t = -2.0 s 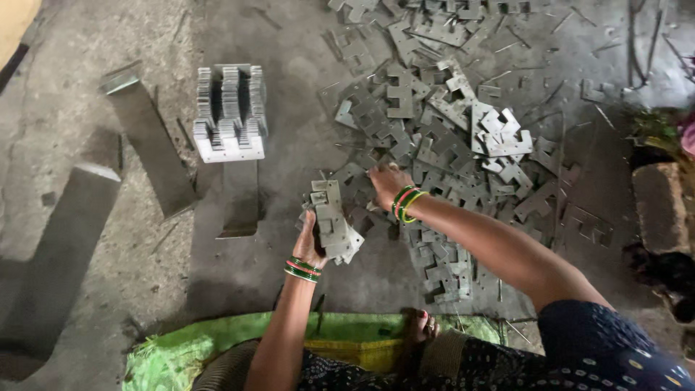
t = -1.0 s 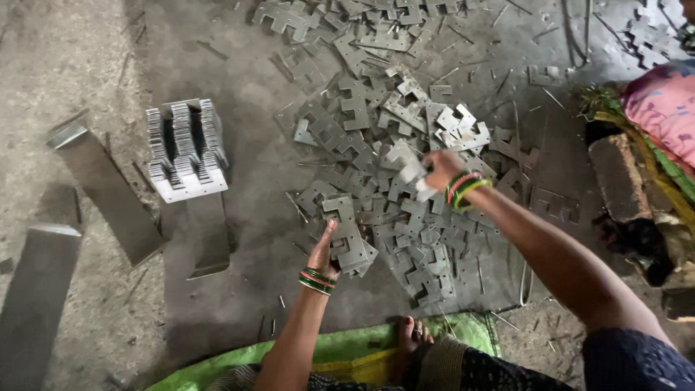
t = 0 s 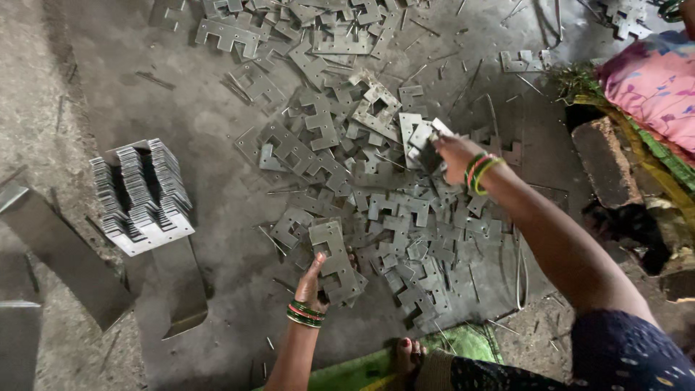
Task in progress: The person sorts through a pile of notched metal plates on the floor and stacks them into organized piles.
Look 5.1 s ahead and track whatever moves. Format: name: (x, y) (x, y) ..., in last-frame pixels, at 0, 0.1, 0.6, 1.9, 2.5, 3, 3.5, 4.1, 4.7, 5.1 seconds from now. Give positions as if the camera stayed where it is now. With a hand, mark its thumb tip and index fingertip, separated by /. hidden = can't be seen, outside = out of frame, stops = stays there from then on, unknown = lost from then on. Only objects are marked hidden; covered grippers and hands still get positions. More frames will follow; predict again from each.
first bunch of notched metal plates: (335, 261) (335, 261) (350, 259) (348, 264) (365, 272) (374, 263) (371, 272) (366, 267) (362, 269) (359, 261)
left hand: (320, 254)/(336, 251) (321, 254)/(339, 249) (336, 253)/(344, 249) (321, 255)/(329, 246) (346, 254)/(361, 252) (361, 254)/(372, 249) (365, 266)/(375, 260) (356, 265)/(364, 262) (352, 263)/(360, 256) (339, 248)/(347, 241)
right hand: (453, 171)/(435, 144) (453, 186)/(438, 156) (465, 173)/(466, 151) (520, 187)/(507, 167) (488, 168)/(480, 143) (442, 221)/(438, 203) (467, 151)/(479, 155) (435, 201)/(422, 176) (426, 206)/(411, 189) (406, 261)/(413, 227)

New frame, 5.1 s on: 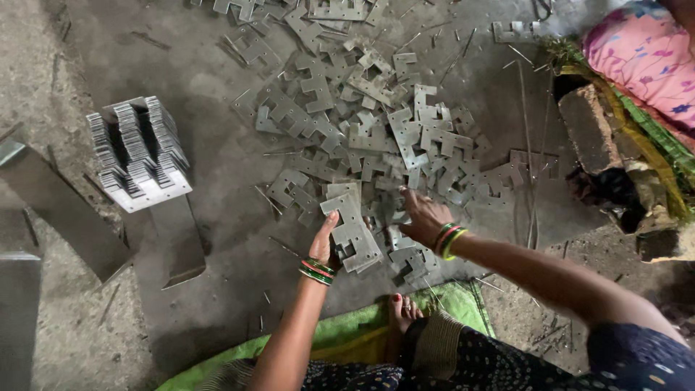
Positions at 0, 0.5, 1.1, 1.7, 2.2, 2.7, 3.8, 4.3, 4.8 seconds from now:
first bunch of notched metal plates: (351, 229) (352, 234) (348, 225) (335, 226) (327, 223) (326, 228) (224, 237) (153, 261) (133, 270)
shiny E-shaped metal plate: hidden hidden hidden (423, 118) (423, 118) (415, 106) (411, 133) stops
left hand: (331, 216)/(338, 210) (324, 220)/(345, 212) (333, 221)/(345, 215) (313, 214)/(332, 208) (306, 219)/(329, 212) (304, 224)/(326, 222) (245, 243)/(247, 231) (172, 284)/(162, 251) (69, 263)/(106, 248)
right hand: (397, 226)/(404, 193) (381, 217)/(383, 198) (452, 159)/(452, 133) (393, 181)/(380, 171) (398, 176)/(394, 161) (422, 144)/(421, 107) (272, 226)/(258, 173) (184, 265)/(166, 217) (166, 267)/(147, 220)

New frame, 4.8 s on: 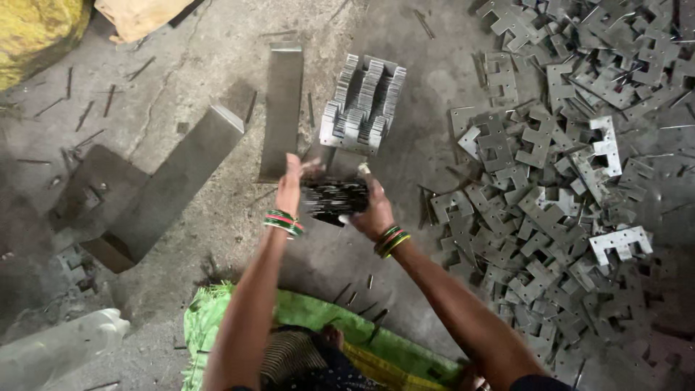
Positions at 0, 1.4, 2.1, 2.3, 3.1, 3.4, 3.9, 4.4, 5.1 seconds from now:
first bunch of notched metal plates: (336, 200) (383, 162) stops
second bunch of notched metal plates: hidden hidden hidden hidden hidden hidden hidden (488, 277) (523, 304)
left hand: (305, 166)/(318, 169) (371, 175)/(396, 128) (461, 251)/(486, 251) (460, 252)/(482, 252) (470, 241)/(475, 240) (466, 276)/(448, 263) (467, 272)/(489, 267) (494, 286)/(484, 272) (537, 291)/(530, 292)
right hand: (346, 212)/(362, 171) outside (634, 358)/(661, 337) (608, 329)/(648, 311) (594, 341)/(618, 327) (595, 342)/(618, 327) (592, 351)/(616, 330) (629, 344)/(648, 342) (615, 356)/(636, 345)

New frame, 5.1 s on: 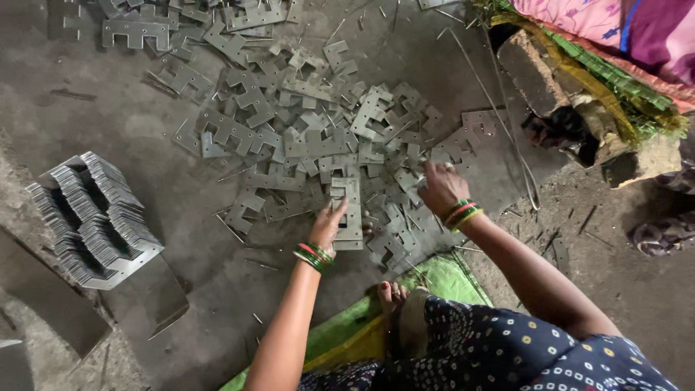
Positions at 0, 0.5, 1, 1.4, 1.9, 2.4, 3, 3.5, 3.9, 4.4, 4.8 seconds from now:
second bunch of notched metal plates: (346, 214) (358, 223) (354, 223) (368, 234) (365, 223) (369, 218) (364, 231) (354, 238) (345, 242) stops
left hand: (340, 199)/(346, 198) (337, 207)/(345, 202) (358, 226)/(357, 220) (349, 208)/(372, 212) (356, 216)/(369, 214) (360, 206)/(366, 205) (354, 227)/(344, 204) (330, 233)/(348, 215) (333, 224)/(354, 227) stops
right hand: (418, 187)/(420, 168) (388, 217)/(389, 199) (432, 174)/(425, 147) (442, 187)/(424, 176) (484, 149)/(473, 146) (450, 178)/(440, 158) (455, 168)/(435, 143) (471, 178)/(465, 160) (456, 191)/(465, 168) (453, 196)/(464, 172) (451, 191)/(462, 172)

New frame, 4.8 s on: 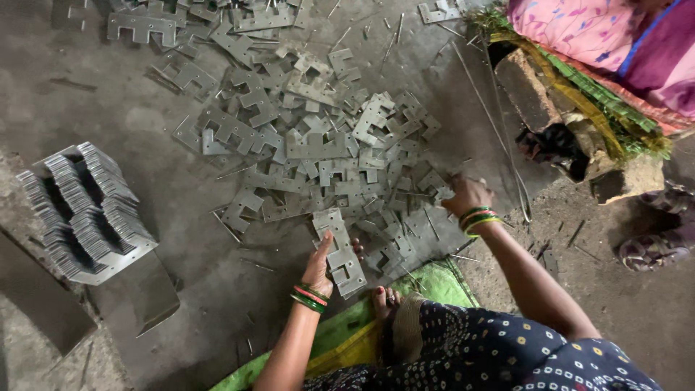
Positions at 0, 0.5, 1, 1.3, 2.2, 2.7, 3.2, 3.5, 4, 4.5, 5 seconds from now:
second bunch of notched metal plates: (340, 252) (340, 253) (339, 253) (344, 245) (325, 252) (334, 249) (326, 241) (324, 244) (319, 246) (310, 255) (299, 254)
shiny E-shaped metal plate: (374, 118) (374, 118) (374, 118) (374, 118) (376, 147) (385, 174) hidden hidden hidden hidden hidden
left hand: (328, 234)/(345, 235) (328, 234)/(346, 235) (326, 235)/(344, 235) (326, 227)/(348, 226) (298, 239)/(305, 230) (314, 224)/(342, 228) (314, 222)/(337, 221) (321, 234)/(325, 224) (300, 232)/(323, 227) (299, 244)/(308, 236) (292, 246)/(285, 235)
right hand: (443, 202)/(454, 184) (441, 209)/(452, 177) (461, 180)/(467, 166) (385, 222)/(390, 197) (403, 157)/(376, 129) (404, 166)/(387, 154) (391, 186)/(372, 186) (396, 184)/(381, 185) (356, 195)/(331, 188) (342, 192)/(325, 180) (315, 155)/(306, 126)

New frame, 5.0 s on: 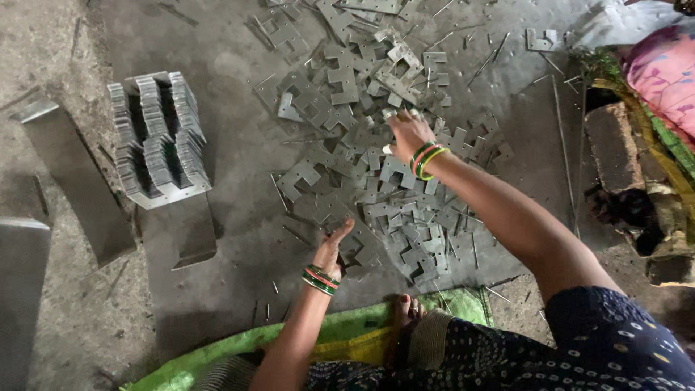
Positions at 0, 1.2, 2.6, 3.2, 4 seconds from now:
left hand: (348, 225)/(338, 215) (335, 223)/(344, 219) (332, 224)/(335, 215) (331, 223)/(336, 215) (318, 223)/(335, 216)
right hand: (392, 148)/(392, 119) (401, 169)/(394, 144) (436, 137)/(434, 124) (403, 182)/(403, 152) (388, 169)/(389, 141)

